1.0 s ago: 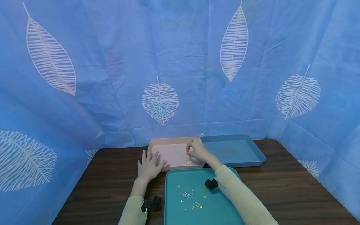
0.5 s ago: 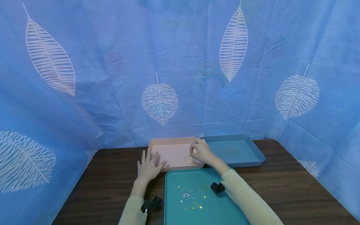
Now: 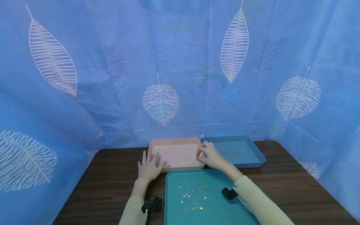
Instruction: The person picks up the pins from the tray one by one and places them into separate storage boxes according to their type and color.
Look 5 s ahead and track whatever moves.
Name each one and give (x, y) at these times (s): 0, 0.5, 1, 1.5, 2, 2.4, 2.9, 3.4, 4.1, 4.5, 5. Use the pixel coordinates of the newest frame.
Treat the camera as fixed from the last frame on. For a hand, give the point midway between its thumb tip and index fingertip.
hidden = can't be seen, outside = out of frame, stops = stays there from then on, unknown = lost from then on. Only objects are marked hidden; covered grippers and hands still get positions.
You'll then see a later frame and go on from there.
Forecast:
gold safety pin: (206, 189) (206, 189) (206, 189) (206, 189) (206, 189) (206, 188) (206, 188) (205, 186) (201, 177) (196, 167) (191, 158)
right hand: (201, 159) (206, 169) (210, 179) (213, 185) (213, 187) (214, 188) (215, 188) (214, 185) (208, 175) (204, 168) (199, 159)

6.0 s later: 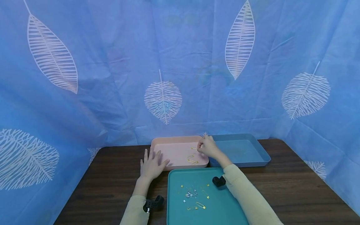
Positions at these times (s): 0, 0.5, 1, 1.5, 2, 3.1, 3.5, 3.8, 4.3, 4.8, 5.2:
right hand: (203, 150) (204, 149) (204, 151) (206, 155) (210, 161) (210, 179) (211, 184) stops

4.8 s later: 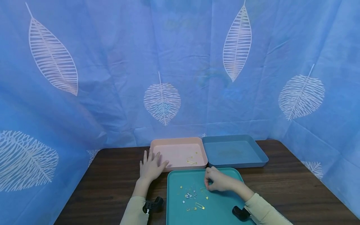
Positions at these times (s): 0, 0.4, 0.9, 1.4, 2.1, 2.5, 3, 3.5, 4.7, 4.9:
gold safety pin: (204, 188) (202, 186) (199, 180) (194, 172) (188, 163) (184, 160) (181, 157) (180, 157) hidden hidden
right hand: (212, 189) (211, 186) (207, 178) (201, 171) (194, 163) (190, 160) (187, 157) (185, 157) (187, 157) (188, 158)

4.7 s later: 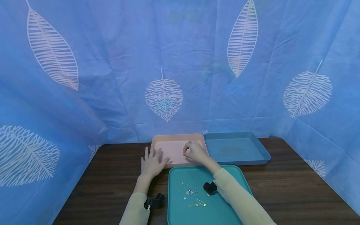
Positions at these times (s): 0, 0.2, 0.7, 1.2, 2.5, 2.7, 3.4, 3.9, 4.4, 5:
gold safety pin: (206, 192) (206, 192) (206, 192) (206, 192) (205, 193) (204, 193) (204, 190) (201, 181) (197, 169) (192, 159)
right hand: (188, 154) (190, 155) (194, 158) (200, 164) (209, 191) (210, 191) (212, 190) (209, 181) (204, 170) (200, 160)

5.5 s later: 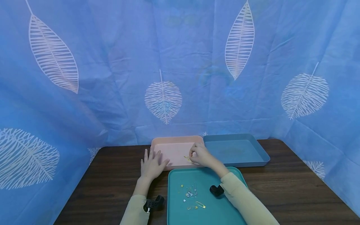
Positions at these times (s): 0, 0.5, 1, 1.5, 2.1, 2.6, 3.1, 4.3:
right hand: (195, 158) (192, 157) (192, 157) (195, 160) (200, 167) (204, 176) (204, 183) (205, 206)

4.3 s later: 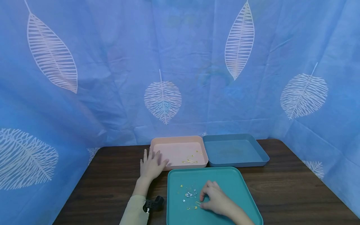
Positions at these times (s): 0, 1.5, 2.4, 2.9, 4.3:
large gold safety pin: (199, 204) (201, 190) (200, 163) (198, 152) (199, 151)
right hand: (205, 206) (206, 189) (206, 164) (204, 153) (204, 148)

